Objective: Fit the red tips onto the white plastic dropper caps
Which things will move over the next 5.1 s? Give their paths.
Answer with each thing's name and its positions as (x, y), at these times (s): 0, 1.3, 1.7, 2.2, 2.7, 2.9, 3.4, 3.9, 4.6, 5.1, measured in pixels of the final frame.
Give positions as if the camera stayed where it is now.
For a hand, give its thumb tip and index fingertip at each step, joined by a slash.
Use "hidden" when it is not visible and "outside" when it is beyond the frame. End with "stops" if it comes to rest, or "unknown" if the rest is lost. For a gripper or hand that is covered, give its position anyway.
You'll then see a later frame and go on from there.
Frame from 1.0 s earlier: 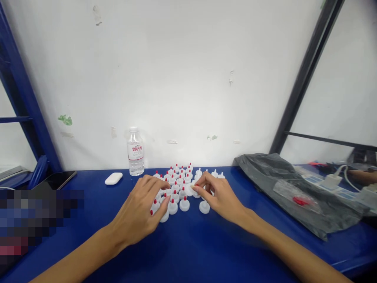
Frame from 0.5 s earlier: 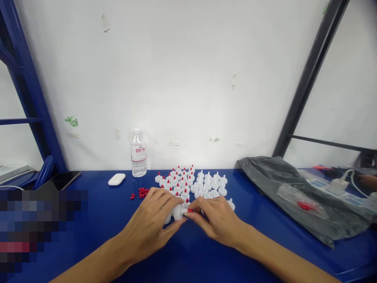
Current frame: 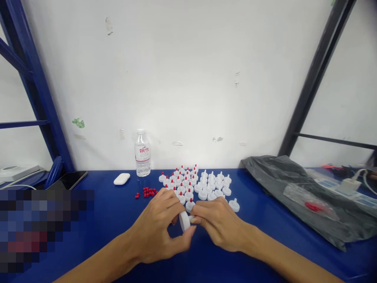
white plastic dropper cap: (185, 222) (137, 161) (167, 184) (201, 197) (201, 206) stops
white plastic dropper cap: (190, 206) (190, 206) (190, 206) (190, 206) (190, 206) (189, 209) (171, 194) (153, 174) (155, 178) (191, 208)
small red tip: (191, 200) (191, 200) (191, 200) (191, 200) (191, 200) (186, 196) (172, 186) hidden hidden hidden
left hand: (189, 222)/(183, 226) (145, 160)/(144, 162) (174, 193)/(170, 174) (160, 182)/(164, 175) (162, 188)/(168, 181) (162, 189)/(169, 185) (177, 200)/(173, 193) (156, 178)/(152, 187) (159, 182)/(156, 172) (156, 182)/(161, 180)
right hand: (194, 217)/(200, 225) (152, 180)/(161, 180) (174, 181)/(181, 189) (203, 189)/(212, 196) (192, 195)/(210, 198) (184, 204)/(200, 205) (172, 188)/(184, 198) (181, 165)/(189, 173) (160, 174)/(172, 180) (196, 201)/(203, 204)

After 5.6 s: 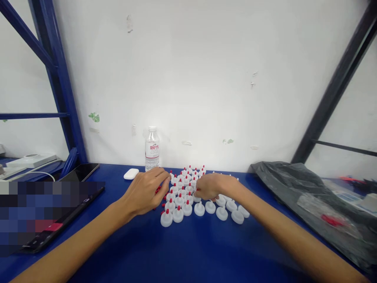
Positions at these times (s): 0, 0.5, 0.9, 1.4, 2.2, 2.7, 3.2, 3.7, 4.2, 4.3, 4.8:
white plastic dropper cap: (197, 197) (173, 184) (166, 167) (156, 167) (196, 196) (200, 197) stops
white plastic dropper cap: hidden hidden hidden hidden hidden hidden (192, 179) (173, 180) (153, 165) (146, 165) (158, 165)
left hand: (167, 180)/(169, 183) (181, 191)/(177, 180) (170, 168)/(168, 177) (164, 171)/(159, 163) (165, 173)/(167, 172) (165, 175)/(168, 174) (172, 183)/(174, 176) (178, 181)/(175, 182) (153, 161)/(157, 174) (147, 159)/(153, 168) (164, 167)/(163, 166)
right hand: (197, 194)/(211, 201) (175, 178)/(190, 187) (192, 149)/(199, 162) (165, 178)/(173, 180) (201, 194)/(208, 202) (196, 190)/(213, 197) (193, 171)/(200, 179) (173, 168)/(186, 182) (186, 146)/(195, 159) (176, 165)/(182, 171) (170, 167)/(177, 176)

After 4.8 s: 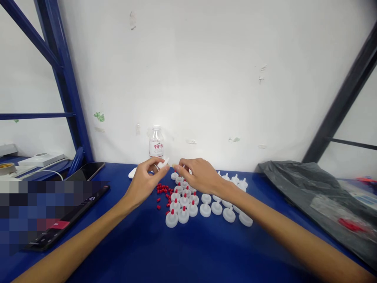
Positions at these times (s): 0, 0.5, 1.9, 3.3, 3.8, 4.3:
white plastic dropper cap: (163, 164) (198, 178) hidden hidden hidden hidden
white plastic dropper cap: hidden hidden (205, 180) (155, 161) (173, 174) (208, 180)
left hand: (169, 167)/(168, 165) (170, 169)/(172, 167) (172, 176)/(175, 174) (162, 159)/(158, 160) (180, 179)/(175, 162) (171, 170)/(171, 163)
right hand: (175, 167)/(182, 175) (196, 172)/(203, 174) (203, 176)/(211, 178) (163, 194)/(170, 192) (177, 168)/(184, 178) (209, 177)/(216, 179)

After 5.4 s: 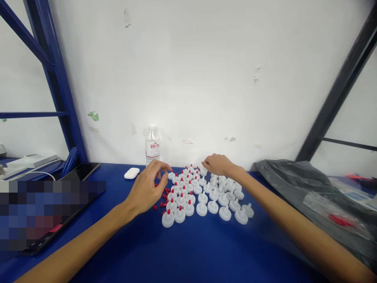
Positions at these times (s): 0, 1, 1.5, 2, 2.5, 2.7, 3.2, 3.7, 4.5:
white plastic dropper cap: (203, 169) (164, 176) (143, 165) (152, 168) (177, 170) (203, 171) (206, 175) hidden hidden
white plastic dropper cap: hidden hidden hidden hidden hidden hidden hidden (203, 172) (175, 170)
left hand: (167, 174)/(170, 171) (166, 169)/(167, 183) (145, 160)/(149, 167) (157, 163)/(157, 165) (171, 168)/(173, 162) (166, 168)/(168, 162) (168, 170)/(169, 164) (168, 172)/(170, 165) (179, 178)/(175, 164)
right hand: (202, 162)/(209, 169) (167, 168)/(173, 181) (171, 177)/(169, 179) (169, 172)/(175, 180) (180, 161)/(188, 170) (198, 157)/(206, 163) (204, 170)/(210, 174) (202, 162)/(210, 167) (182, 162)/(188, 172)

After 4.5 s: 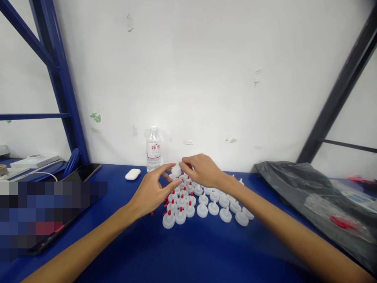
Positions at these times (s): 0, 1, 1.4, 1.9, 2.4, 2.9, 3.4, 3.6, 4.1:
white plastic dropper cap: (176, 171) (149, 163) (146, 162) (161, 166) (205, 169) hidden hidden hidden hidden
white plastic dropper cap: hidden hidden hidden hidden hidden hidden hidden (194, 160) (160, 174)
left hand: (179, 179)/(176, 165) (151, 156)/(154, 167) (147, 157)/(152, 162) (169, 167)/(167, 163) (161, 163)/(162, 162) (160, 165)/(162, 162) (161, 167)/(162, 164) (165, 167)/(165, 163) (169, 162)/(170, 177)
right hand: (183, 163)/(189, 173) (179, 156)/(186, 166) (162, 194)/(166, 189) (162, 160)/(174, 169) (209, 159)/(213, 164) (204, 174)/(207, 173) (204, 167)/(206, 163) (194, 154)/(198, 159) (179, 139)/(186, 147)

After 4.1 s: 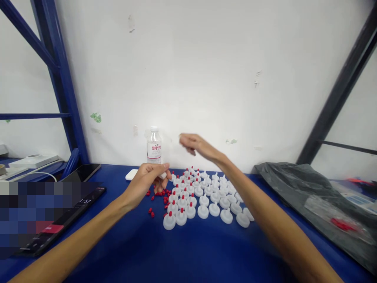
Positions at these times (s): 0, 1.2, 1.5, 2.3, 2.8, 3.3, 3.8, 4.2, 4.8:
white plastic dropper cap: (162, 175) (158, 166) (210, 170) hidden hidden hidden hidden hidden hidden
white plastic dropper cap: hidden hidden hidden (197, 167) (168, 172) (165, 167) (147, 167) (158, 166) (192, 169)
left hand: (170, 163)/(171, 178) (165, 169)/(165, 161) (164, 171)/(167, 167) (164, 172)/(168, 168) (175, 175)/(171, 171) (172, 167)/(170, 175) (151, 161)/(152, 171) (166, 164)/(160, 163) (166, 165)/(165, 166)
right hand: (181, 140)/(188, 148) (195, 151)/(199, 155) (210, 167)/(212, 164) (197, 170)/(201, 168) (168, 166)/(176, 175) (167, 164)/(178, 173) (176, 166)/(178, 167) (169, 175)/(171, 176) (191, 160)/(197, 166)

